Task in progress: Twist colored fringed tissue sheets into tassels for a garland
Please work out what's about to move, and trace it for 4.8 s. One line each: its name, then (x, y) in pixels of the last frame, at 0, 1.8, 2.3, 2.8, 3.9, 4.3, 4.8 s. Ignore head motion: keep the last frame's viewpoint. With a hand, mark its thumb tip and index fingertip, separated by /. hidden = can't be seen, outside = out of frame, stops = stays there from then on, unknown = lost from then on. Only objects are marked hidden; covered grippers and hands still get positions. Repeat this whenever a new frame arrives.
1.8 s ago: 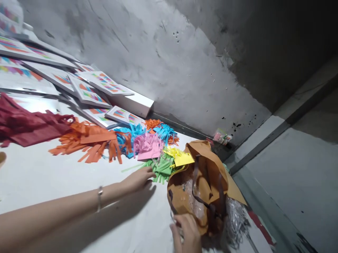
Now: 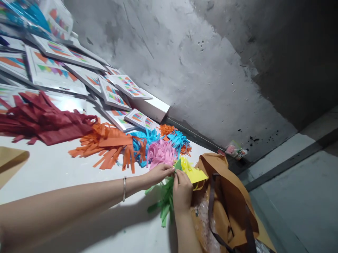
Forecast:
stack of green fringed tissue sheets: (167, 191) (170, 194) (173, 194) (173, 193) (170, 200) (172, 194) (169, 155)
left hand: (178, 169)/(174, 176) (176, 177)/(172, 179) (177, 177)/(172, 179) (178, 179)/(173, 182) (173, 182)/(174, 184) (176, 181)/(179, 183) (169, 133)/(167, 133)
right hand: (177, 175)/(173, 171) (175, 180)/(174, 179) (189, 225)/(191, 221) unknown

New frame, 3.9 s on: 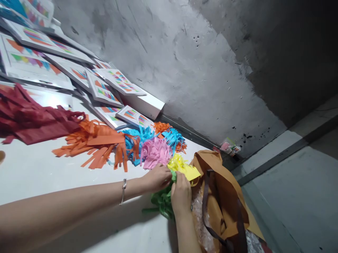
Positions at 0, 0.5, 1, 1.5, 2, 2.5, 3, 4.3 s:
stack of green fringed tissue sheets: (165, 198) (167, 192) (164, 153) (169, 157) stops
left hand: (167, 180)/(169, 182) (171, 179)/(173, 181) (163, 131)/(161, 131) (190, 225)/(199, 191) unknown
right hand: (177, 183)/(174, 175) (184, 176)/(180, 175) unknown

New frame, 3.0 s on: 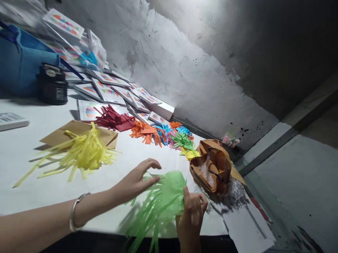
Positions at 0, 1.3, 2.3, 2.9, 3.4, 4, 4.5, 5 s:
green fringed tissue sheet: (161, 200) (158, 201) (133, 202) (134, 201) (134, 204) (137, 206) (138, 206) (135, 209)
left hand: (159, 183)/(163, 175) (156, 215)/(159, 217) (125, 216)/(133, 216) (124, 219)/(135, 213) (120, 219)/(124, 222) (133, 191)/(131, 195) (139, 201)/(141, 198) (128, 204)/(123, 207)
right hand: (189, 204)/(186, 187) (193, 194)/(188, 185) (159, 221)/(168, 204) (143, 222)/(139, 213) (148, 223)/(140, 214) (159, 200)/(157, 201) (146, 206)/(142, 203) (151, 209)/(146, 216)

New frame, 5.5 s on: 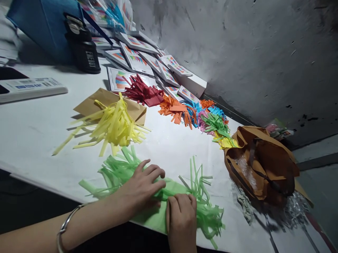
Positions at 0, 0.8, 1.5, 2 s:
left hand: (158, 191)/(160, 188) (155, 186)/(156, 191) (158, 193)/(157, 197) (156, 194)/(152, 199)
right hand: (173, 202)/(166, 202) (184, 198)/(181, 202) (166, 200)/(159, 201) (178, 205)/(173, 206)

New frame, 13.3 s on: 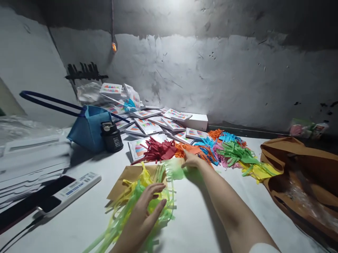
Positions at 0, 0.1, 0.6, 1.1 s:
green fringed tissue sheet: hidden (179, 172) outside outside
left hand: (164, 199)/(166, 189) (161, 197)/(163, 186) outside outside

